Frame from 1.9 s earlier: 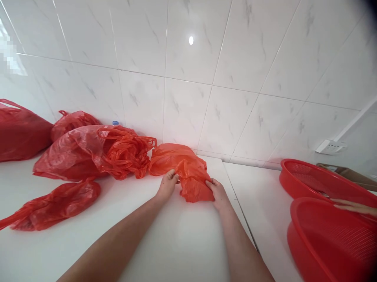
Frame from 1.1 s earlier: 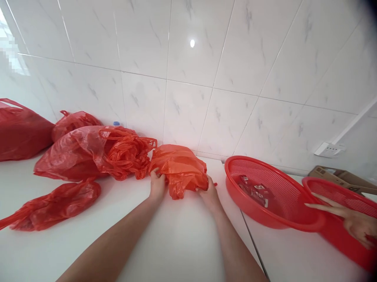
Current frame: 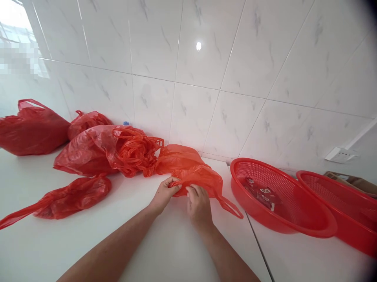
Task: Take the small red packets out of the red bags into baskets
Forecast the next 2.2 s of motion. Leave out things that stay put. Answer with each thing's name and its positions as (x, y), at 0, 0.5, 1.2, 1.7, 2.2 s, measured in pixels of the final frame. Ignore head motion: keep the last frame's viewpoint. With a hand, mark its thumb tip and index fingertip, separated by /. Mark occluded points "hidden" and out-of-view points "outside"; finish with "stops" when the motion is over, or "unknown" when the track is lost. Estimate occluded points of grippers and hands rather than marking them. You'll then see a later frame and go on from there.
red plastic bag: (194, 180) (186, 185) (187, 195) (197, 202) (199, 199)
left hand: (182, 185)/(181, 186) (155, 167)/(157, 164) (167, 175)/(166, 175) (186, 206)/(185, 212) (186, 202)/(194, 198)
right hand: (192, 194)/(185, 186) (200, 188)/(200, 184) (198, 198)/(206, 180) (208, 190)/(209, 192) (210, 186)/(209, 189)

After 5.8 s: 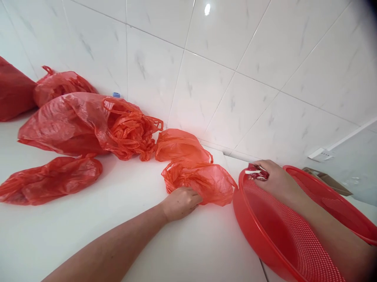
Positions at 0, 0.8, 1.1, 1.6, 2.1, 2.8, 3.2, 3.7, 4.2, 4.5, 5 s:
red plastic bag: (200, 183) (199, 180) (202, 183) (197, 184) (207, 178) (204, 210) (197, 187) (186, 189) (186, 198) (188, 199) (186, 197)
bunch of small red packets: (256, 172) (198, 187) (198, 187) (198, 187) hidden hidden hidden hidden hidden hidden hidden
left hand: (195, 202)/(197, 206) (197, 199)/(203, 197) (192, 186)/(196, 181) (172, 172)/(172, 170) (174, 129)/(172, 132) (162, 218)/(176, 190) (193, 158)/(197, 161) (178, 161)/(186, 164) (194, 172)/(192, 171) (192, 180)/(187, 159) (181, 166)/(181, 168)
right hand: (256, 178)/(250, 171) (236, 224)/(226, 215) (234, 200)/(227, 194) (230, 188)/(231, 191) (275, 149)/(280, 151) (225, 214)/(257, 187) (230, 162)/(224, 161) (208, 161)/(194, 166) (192, 170)/(191, 176) (195, 165)/(193, 173) (195, 171)/(191, 168)

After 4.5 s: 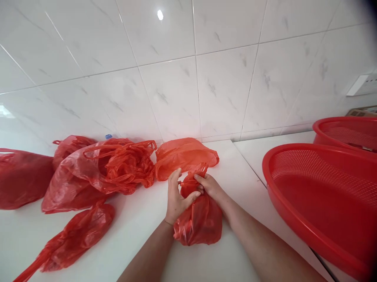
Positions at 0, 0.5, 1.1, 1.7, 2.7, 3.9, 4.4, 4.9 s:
red plastic bag: (199, 215) (197, 213) (200, 210) (199, 190) (181, 227) hidden hidden hidden
left hand: (197, 191)/(183, 171) (182, 181)/(183, 181) (191, 188)/(191, 187) (169, 180)/(170, 180) (169, 217)/(171, 213) unknown
right hand: (194, 174)/(198, 183) (195, 182)/(193, 179) (204, 180)/(198, 173) (226, 168)/(220, 165) (202, 179)/(200, 179) (204, 182)/(201, 182) (204, 183)/(201, 182) (202, 180)/(200, 173)

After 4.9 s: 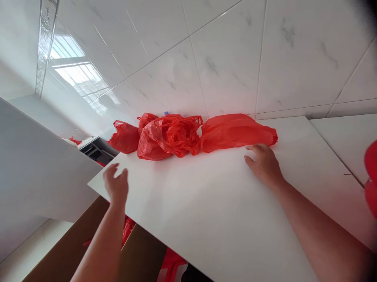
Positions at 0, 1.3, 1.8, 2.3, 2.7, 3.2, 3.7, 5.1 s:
red plastic bag: (236, 132) (258, 173) (245, 165) (251, 164) (249, 168) (245, 164) (248, 165) (245, 167)
right hand: (248, 157)/(247, 149) (245, 156)/(245, 157) (253, 152)/(251, 164) (253, 152)/(257, 147) (262, 142)/(259, 149) (251, 153)/(254, 159) (256, 153)/(258, 158) (243, 154)/(250, 143)

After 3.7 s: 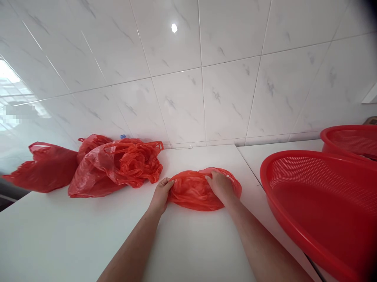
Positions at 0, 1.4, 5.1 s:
red plastic bag: (201, 190) (200, 192) (197, 179)
red plastic basket: (352, 141) (352, 141) outside
right hand: (208, 176)/(210, 180) (198, 178)/(204, 167) outside

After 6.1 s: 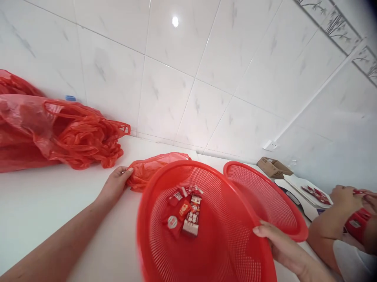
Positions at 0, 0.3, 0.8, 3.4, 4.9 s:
red plastic bag: (150, 169) (159, 170) (160, 175) (160, 176) (160, 178)
red plastic basket: (203, 231) (230, 185) (228, 170) (216, 169) (216, 169)
bunch of small red packets: (184, 210) (213, 177) (221, 170) hidden (153, 176)
right hand: (253, 227)/(246, 226) (259, 202)/(256, 203) (243, 189)/(240, 192) unknown

